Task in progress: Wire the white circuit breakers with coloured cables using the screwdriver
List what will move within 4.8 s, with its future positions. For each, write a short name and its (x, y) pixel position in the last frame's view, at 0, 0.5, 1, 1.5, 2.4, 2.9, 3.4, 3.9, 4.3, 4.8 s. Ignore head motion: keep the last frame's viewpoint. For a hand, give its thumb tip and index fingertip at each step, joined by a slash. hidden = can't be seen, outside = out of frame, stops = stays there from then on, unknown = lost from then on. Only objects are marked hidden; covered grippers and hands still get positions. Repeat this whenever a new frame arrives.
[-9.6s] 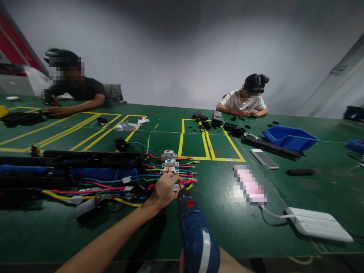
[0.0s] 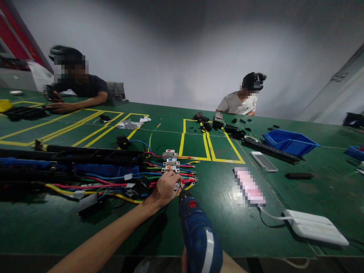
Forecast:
right hand: outside/(183, 264) (181, 269)/(179, 266) (182, 272)/(176, 263) outside/(179, 269) outside outside/(183, 271) outside outside/(178, 270) outside outside

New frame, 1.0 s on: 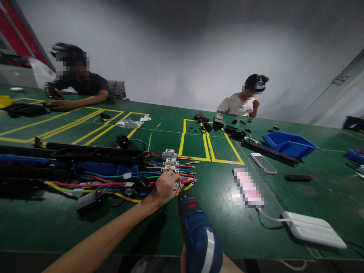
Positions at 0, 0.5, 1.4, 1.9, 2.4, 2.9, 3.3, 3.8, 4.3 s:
right hand: (180, 272)/(173, 263) outside/(177, 269) outside outside/(181, 272) outside outside/(176, 270) outside outside outside/(178, 271)

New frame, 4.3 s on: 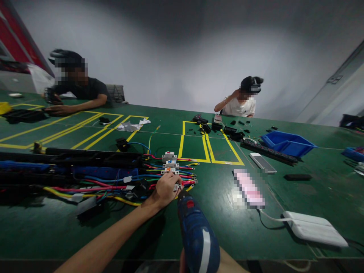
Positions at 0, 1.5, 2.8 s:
blue cordless drill screwdriver: (197, 234) (240, 168) (221, 141)
right hand: outside (224, 191)/(215, 156) (214, 144)/(218, 140)

